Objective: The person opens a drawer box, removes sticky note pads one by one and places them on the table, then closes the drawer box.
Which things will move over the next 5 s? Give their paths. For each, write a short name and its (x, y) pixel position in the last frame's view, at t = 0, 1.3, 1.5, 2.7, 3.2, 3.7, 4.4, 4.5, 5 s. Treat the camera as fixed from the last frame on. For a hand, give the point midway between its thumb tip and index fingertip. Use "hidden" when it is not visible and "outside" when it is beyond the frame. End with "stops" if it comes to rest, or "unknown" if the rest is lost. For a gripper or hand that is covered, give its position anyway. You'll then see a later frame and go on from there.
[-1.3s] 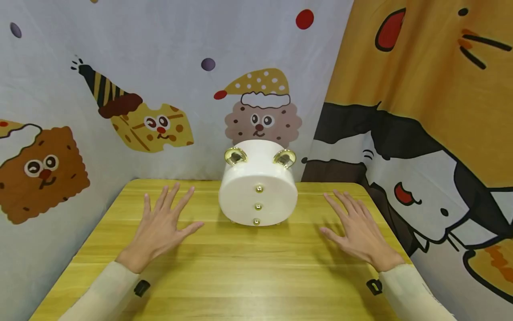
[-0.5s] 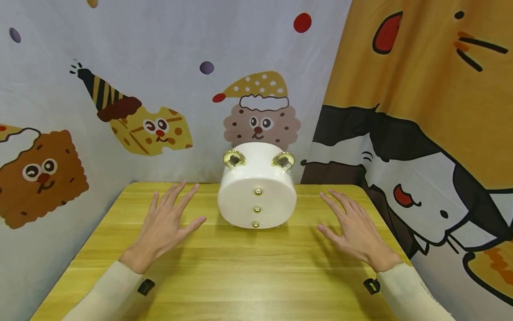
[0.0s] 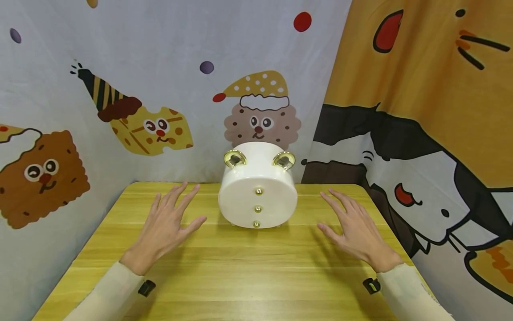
left hand: (202, 203) (204, 198) (204, 196) (211, 192) (215, 190) (224, 187) (233, 184) (235, 184) (240, 181)
right hand: (322, 210) (317, 205) (315, 205) (308, 202) (305, 201) (299, 200) (294, 199) (292, 199) (286, 200)

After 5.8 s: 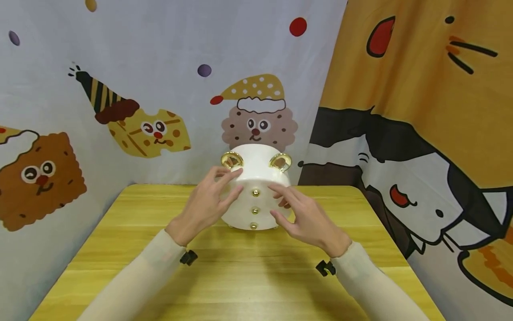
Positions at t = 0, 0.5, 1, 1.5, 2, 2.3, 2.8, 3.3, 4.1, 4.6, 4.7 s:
right hand: (272, 200) (268, 199) (264, 200) (261, 199) (259, 198) (258, 197) stops

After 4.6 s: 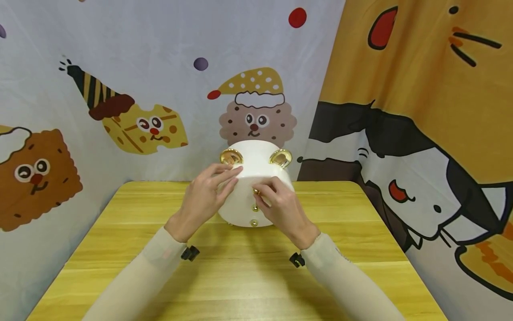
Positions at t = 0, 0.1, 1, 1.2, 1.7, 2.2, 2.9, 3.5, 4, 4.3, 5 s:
white drawer with gold knob: (255, 186) (255, 186) (255, 189) (255, 189) (255, 191) (255, 192) (255, 195) (254, 197) (255, 201) (255, 202) (255, 207)
right hand: (255, 193) (255, 192) (256, 195) (256, 196) (256, 198) (256, 199) (257, 202) (257, 208) (257, 212) (257, 214) (258, 220)

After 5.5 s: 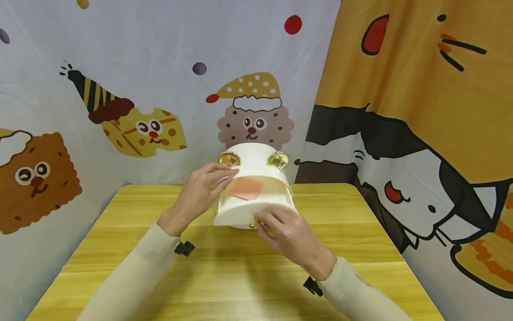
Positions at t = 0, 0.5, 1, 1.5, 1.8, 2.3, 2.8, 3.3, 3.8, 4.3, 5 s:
white drawer with gold knob: (254, 210) (255, 212) (256, 215) (256, 218) (256, 219) (257, 222) stops
right hand: (258, 222) (258, 226) (259, 230) (259, 235) (259, 237) (259, 241) (259, 244) (258, 249) stops

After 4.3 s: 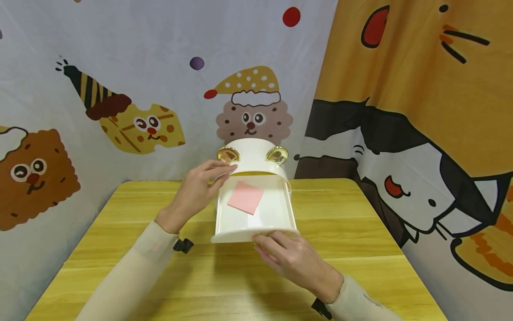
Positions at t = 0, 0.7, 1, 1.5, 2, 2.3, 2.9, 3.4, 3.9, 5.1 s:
right hand: (255, 247) (258, 245) (261, 243) (265, 241) (269, 237) (270, 234) (271, 226) (271, 215) (271, 206) (257, 195)

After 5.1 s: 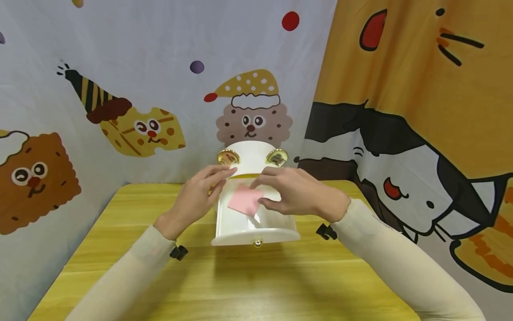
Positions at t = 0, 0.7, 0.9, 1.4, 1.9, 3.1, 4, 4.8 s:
right hand: (257, 198) (250, 200) (247, 200) (243, 200) (243, 205) (244, 209) stops

